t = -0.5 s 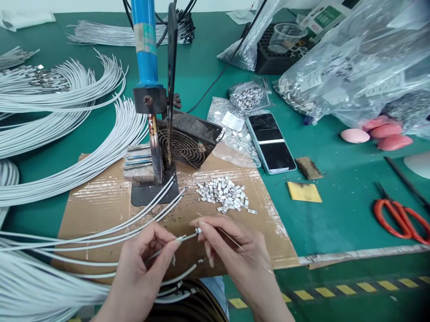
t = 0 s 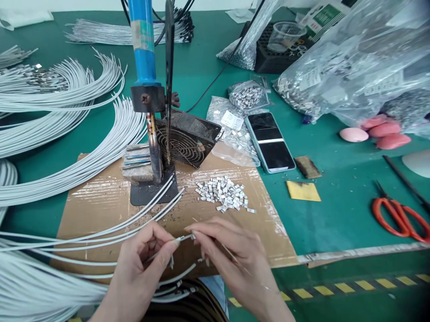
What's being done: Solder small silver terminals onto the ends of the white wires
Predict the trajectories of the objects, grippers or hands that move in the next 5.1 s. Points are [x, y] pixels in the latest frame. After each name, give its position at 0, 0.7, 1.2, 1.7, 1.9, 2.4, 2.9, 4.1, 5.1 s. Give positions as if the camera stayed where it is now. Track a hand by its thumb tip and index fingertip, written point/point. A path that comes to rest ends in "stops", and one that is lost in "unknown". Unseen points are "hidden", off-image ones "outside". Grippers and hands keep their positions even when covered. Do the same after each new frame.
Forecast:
thin solder wire: [231, 255] [221, 255] [229, 262] [228, 258] [210, 265] [226, 246] [222, 245] [220, 253] [234, 240]
white wire with silver terminal: [159, 252] [159, 251] [157, 257] [156, 257] [168, 242] [151, 246] [152, 241] stops
left hand: [182, 237]/[173, 255] [180, 236]/[170, 251] [182, 246]/[168, 265] [184, 237]/[173, 256] [180, 230]/[171, 245] [175, 237]/[172, 243] [174, 230]/[169, 237] [175, 227]/[168, 236] [177, 234]/[174, 240]
right hand: [195, 232]/[181, 231] [180, 238]/[174, 238] [176, 263]/[180, 265] [175, 241]/[179, 252] [179, 240]/[172, 245] [194, 231]/[183, 232] [181, 230]/[177, 229] [177, 232]/[176, 235] [189, 223]/[189, 228]

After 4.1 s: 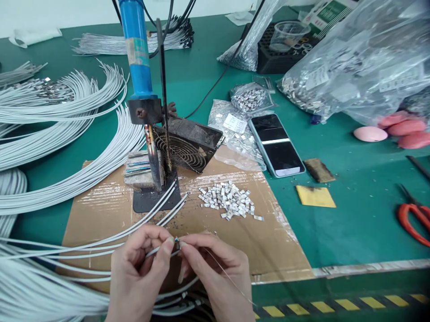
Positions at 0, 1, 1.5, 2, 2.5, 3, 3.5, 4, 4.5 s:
thin solder wire: [222, 269] [236, 256] [230, 257] [229, 257] [214, 249] [196, 238] [195, 226] stops
white wire with silver terminal: [153, 251] [156, 253] [156, 250] [156, 249] [150, 232] [140, 219] [137, 211] stops
left hand: [177, 237]/[170, 246] [179, 244]/[176, 250] [178, 242]/[175, 251] [178, 241]/[174, 251] [169, 223]/[166, 231] [160, 208]/[157, 216] [156, 200]/[154, 205] [156, 197]/[155, 202] [152, 197]/[154, 205]
right hand: [178, 243]/[178, 246] [191, 234]/[191, 239] [181, 235]/[180, 239] [182, 235]/[180, 239] [208, 224]/[202, 237] [182, 214]/[183, 230] [180, 207]/[181, 220] [180, 201]/[183, 216] [182, 203]/[184, 216]

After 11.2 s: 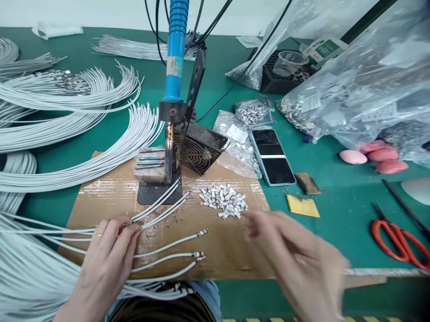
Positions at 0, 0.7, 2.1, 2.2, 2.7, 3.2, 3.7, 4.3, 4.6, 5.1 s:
thin solder wire: hidden [247, 267] [234, 256] [233, 258] [216, 264] [231, 251] [230, 247] [229, 247] [221, 251] [224, 244]
white wire with silver terminal: hidden [160, 273] [180, 247] [180, 246] [177, 238] [161, 236] [161, 236] [161, 235] [162, 239] [160, 239]
left hand: [132, 232]/[140, 229] [173, 272]/[178, 266] [189, 235]/[175, 253] [189, 234]/[174, 253] [188, 225]/[178, 242] [185, 229]/[179, 231] [185, 230]/[179, 233] [186, 225]/[179, 235] [189, 224]/[177, 234] [188, 229]/[177, 235]
right hand: [240, 220]/[236, 219] [220, 216]/[212, 220] [179, 248]/[186, 253] [178, 246]/[183, 251] [184, 236]/[179, 240] [195, 226]/[191, 224] [192, 220]/[187, 217] [186, 224]/[181, 227] [185, 228]/[179, 227] [199, 226]/[191, 225]

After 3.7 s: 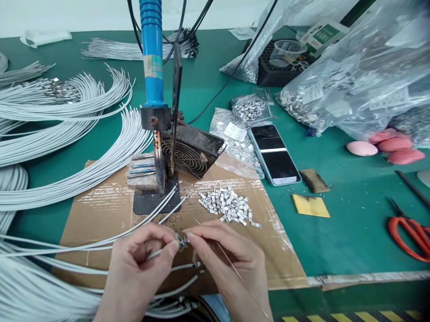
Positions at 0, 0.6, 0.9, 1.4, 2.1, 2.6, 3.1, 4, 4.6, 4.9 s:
thin solder wire: [232, 266] [230, 266] [221, 269] [225, 260] [234, 264] [219, 253] [214, 245] [195, 226] [198, 229] [198, 229]
white wire with silver terminal: [155, 255] [156, 254] [157, 257] [154, 258] [159, 255] [158, 251] [149, 229] [138, 213] stops
left hand: [181, 245]/[175, 248] [183, 239]/[175, 251] [185, 238]/[174, 250] [185, 244]/[173, 251] [186, 250]/[179, 258] [185, 243]/[179, 250] [172, 220]/[166, 228] [159, 200]/[156, 207] stops
right hand: [189, 233]/[183, 231] [182, 239]/[177, 242] [182, 243]/[174, 243] [197, 240]/[188, 240] [189, 240]/[183, 239] [215, 235]/[192, 222] [211, 223]/[209, 247] [185, 206]/[186, 225] stops

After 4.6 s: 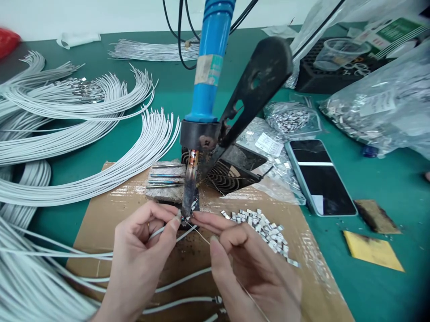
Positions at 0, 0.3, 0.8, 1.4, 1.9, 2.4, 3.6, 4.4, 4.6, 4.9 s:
right hand: [213, 236]/[215, 262] [212, 236]/[215, 263] [212, 236]/[214, 262] [209, 235]/[213, 261] [210, 236]/[213, 260] [209, 235]/[211, 259] [206, 233]/[210, 255] [202, 232]/[205, 251] stops

